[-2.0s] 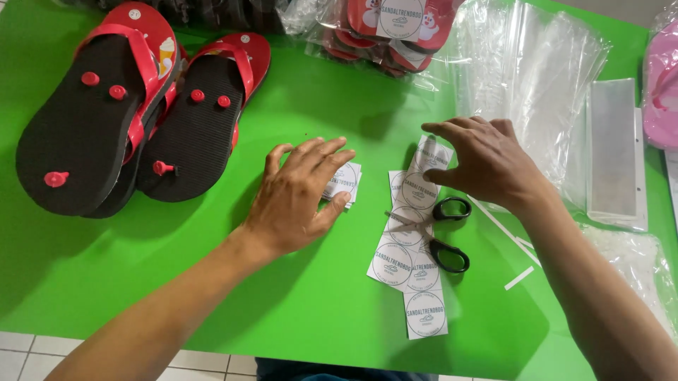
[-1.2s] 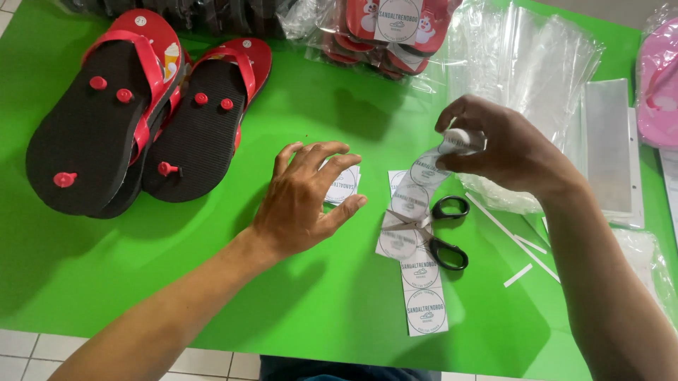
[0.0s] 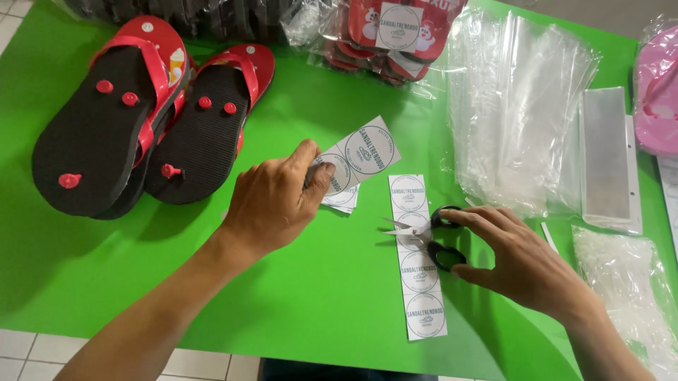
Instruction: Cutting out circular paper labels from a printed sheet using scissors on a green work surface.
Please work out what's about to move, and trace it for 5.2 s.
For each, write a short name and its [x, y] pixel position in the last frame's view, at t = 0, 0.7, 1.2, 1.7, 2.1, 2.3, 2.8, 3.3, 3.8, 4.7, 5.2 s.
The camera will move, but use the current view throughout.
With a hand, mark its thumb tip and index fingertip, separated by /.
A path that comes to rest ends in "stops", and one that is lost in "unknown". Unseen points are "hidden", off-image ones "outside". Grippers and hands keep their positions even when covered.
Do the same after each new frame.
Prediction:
black-handled scissors: [432, 235] [428, 229] [388, 225] [381, 232] stops
printed paper label strip: [344, 164] [342, 161] [330, 152] [345, 185] [345, 188] [345, 188] [345, 187] [345, 186] [345, 186] [349, 194] [348, 194]
left hand: [328, 167]/[312, 170] [327, 165]/[311, 165] [317, 158]/[296, 162] [336, 182]/[318, 179] [339, 185]/[321, 181] [339, 185]/[319, 181] [337, 186]/[321, 183] [336, 186]/[319, 183] [337, 186]/[317, 186] [336, 183]/[322, 191] [335, 184]/[322, 191]
right hand: [455, 278]/[444, 211] [428, 261]/[418, 217] [375, 248]/[364, 224] [365, 253]/[358, 238] [364, 254]/[359, 239] [363, 254]/[359, 239] [363, 254]/[361, 241] [359, 254]/[363, 243] [357, 251]/[364, 242] [356, 250]/[364, 241] [354, 251]/[369, 246]

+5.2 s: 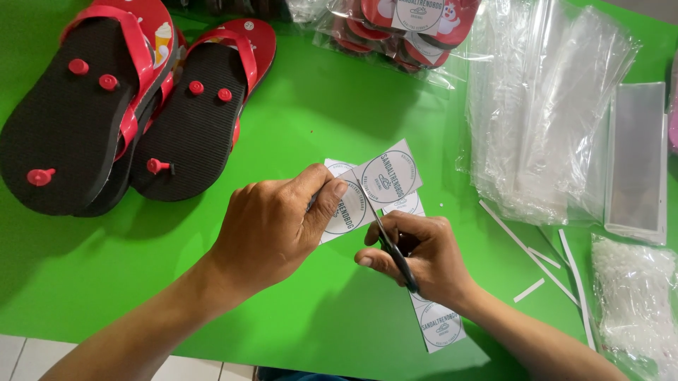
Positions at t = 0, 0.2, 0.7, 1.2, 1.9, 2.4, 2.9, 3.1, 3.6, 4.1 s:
black-handled scissors: [387, 238] [387, 238] [387, 238] [387, 240] [386, 238] [386, 236] [381, 234] [379, 233] [420, 194] [423, 225]
printed paper label strip: [354, 197] [355, 198] [353, 200] [355, 202] [354, 203] [350, 208] [341, 214] [337, 213] [350, 217] [335, 170]
left hand: [340, 188]/[325, 194] [341, 190]/[327, 193] [343, 191]/[328, 197] [345, 194]/[326, 201] [344, 195]/[328, 200] [346, 195]/[327, 204] [338, 190]/[319, 203] [336, 189]/[313, 204] [355, 210]/[327, 213] [318, 161]/[303, 178]
right hand: [358, 262]/[374, 254] [360, 261]/[368, 250] [359, 260]/[381, 257] [359, 259]/[398, 259] [360, 258]/[392, 259] [358, 255]/[398, 260] [354, 252]/[364, 253] [352, 250]/[363, 252] [391, 216]/[390, 192] [405, 250]/[392, 220]

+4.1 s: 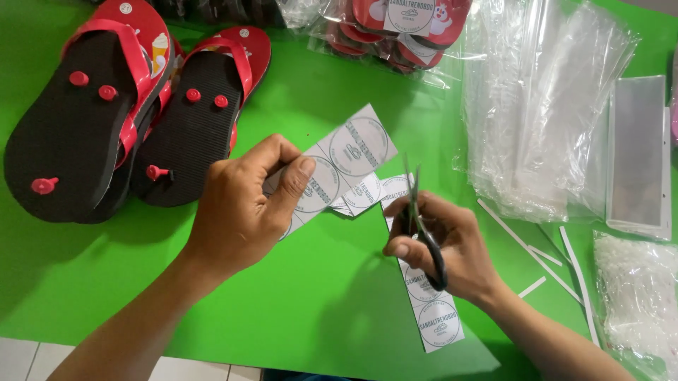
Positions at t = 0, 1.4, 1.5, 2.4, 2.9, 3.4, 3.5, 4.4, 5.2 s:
black-handled scissors: [417, 224] [384, 252] stops
printed paper label strip: [326, 171] [345, 200] stops
left hand: [309, 164]/[296, 181] [331, 193]/[322, 195] [332, 192]/[322, 194] [331, 192]/[322, 194] [331, 192]/[322, 194] [331, 191]/[320, 193] [331, 191]/[320, 193] [330, 190]/[321, 194] [335, 195]/[326, 197]
right hand: [398, 250]/[388, 220] [364, 285]/[362, 261] [364, 285]/[362, 261] [363, 285]/[362, 261] [364, 283]/[364, 261] [364, 284]/[362, 260] [363, 284]/[363, 260] [364, 279]/[365, 261] [360, 275]/[366, 259]

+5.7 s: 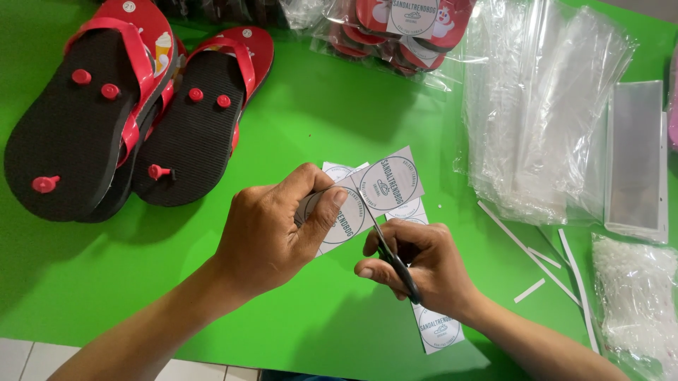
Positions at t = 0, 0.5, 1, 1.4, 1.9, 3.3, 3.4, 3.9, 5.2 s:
black-handled scissors: [387, 248] [387, 247] [387, 246] [387, 245] [386, 243] [446, 181] [445, 187] [387, 251] [388, 248]
printed paper label strip: [353, 202] [355, 207] [353, 212] [351, 215] [350, 218] [358, 194] [354, 185] [353, 178] [359, 186]
left hand: [339, 196]/[329, 198] [344, 200]/[334, 201] [348, 204]/[335, 209] [347, 203]/[334, 207] [349, 206]/[337, 210] [343, 200]/[332, 204] [338, 191]/[322, 206] [333, 189]/[324, 199] [338, 194]/[334, 200]
right hand: [361, 272]/[369, 263] [361, 270]/[373, 264] [363, 270]/[398, 268] [358, 266]/[401, 268] [358, 265]/[396, 266] [406, 192]/[416, 170] [405, 194]/[412, 173] [363, 278]/[364, 256] [365, 273]/[367, 257]

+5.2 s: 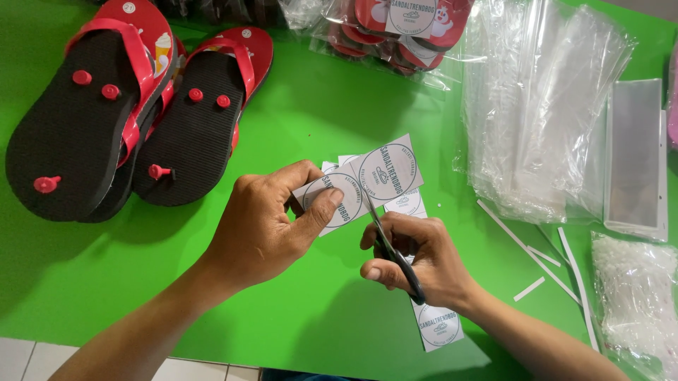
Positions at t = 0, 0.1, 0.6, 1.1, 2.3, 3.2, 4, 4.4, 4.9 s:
black-handled scissors: [388, 247] [388, 245] [388, 245] [388, 242] [383, 243] [384, 245] [381, 241] [376, 232] [392, 211]
printed paper label strip: [358, 185] [358, 185] [358, 184] [358, 184] [354, 197] [357, 204] [345, 214] [335, 212] [337, 214]
left hand: [338, 193]/[334, 199] [338, 194]/[334, 198] [337, 193]/[333, 196] [337, 193]/[333, 196] [336, 190]/[334, 201] [344, 197]/[334, 213] [347, 199]/[333, 215] [342, 190]/[329, 205] [348, 197]/[332, 209]
right hand: [364, 271]/[366, 255] [365, 271]/[368, 256] [364, 269]/[370, 256] [363, 266]/[371, 256] [359, 269]/[370, 259] [355, 266]/[380, 265] [353, 261]/[377, 260] [348, 250]/[369, 251] [362, 234]/[365, 206]

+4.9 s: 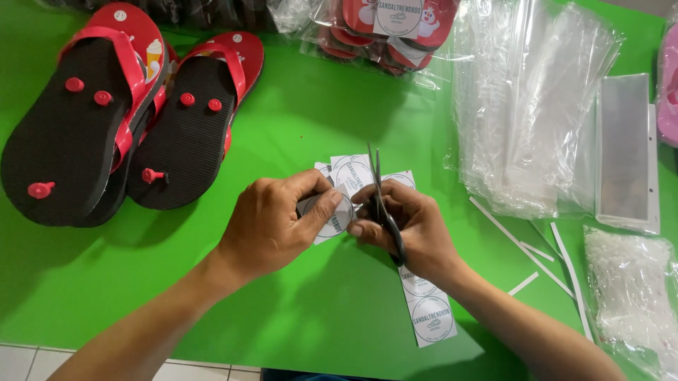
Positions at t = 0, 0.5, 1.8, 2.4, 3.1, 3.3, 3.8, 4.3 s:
black-handled scissors: [382, 210] [387, 175] [360, 184] [422, 201] [394, 183] [394, 183] [401, 187] [461, 183]
printed paper label strip: [329, 214] [344, 193] [336, 191] hidden hidden hidden hidden hidden
printed paper label strip: [417, 267] [417, 267] [417, 267] [415, 259] [404, 245] [403, 245] [424, 244] [425, 238]
stack of cut paper labels: [349, 177] [337, 188] [330, 195] [354, 198] [336, 186] [337, 185] [343, 191] [341, 194]
left hand: [339, 196]/[324, 209] [329, 194]/[320, 160] [323, 208]/[313, 172] [363, 218]/[373, 182] [352, 197]/[318, 136] [345, 191]/[329, 142] [358, 202]/[354, 149] [396, 230]/[365, 178]
right hand: [353, 232]/[356, 205] [363, 192]/[373, 165] [354, 196]/[351, 164] [408, 218]/[410, 177] [388, 196]/[384, 163] [388, 197]/[385, 164] [400, 204]/[394, 171] [402, 198]/[433, 171]

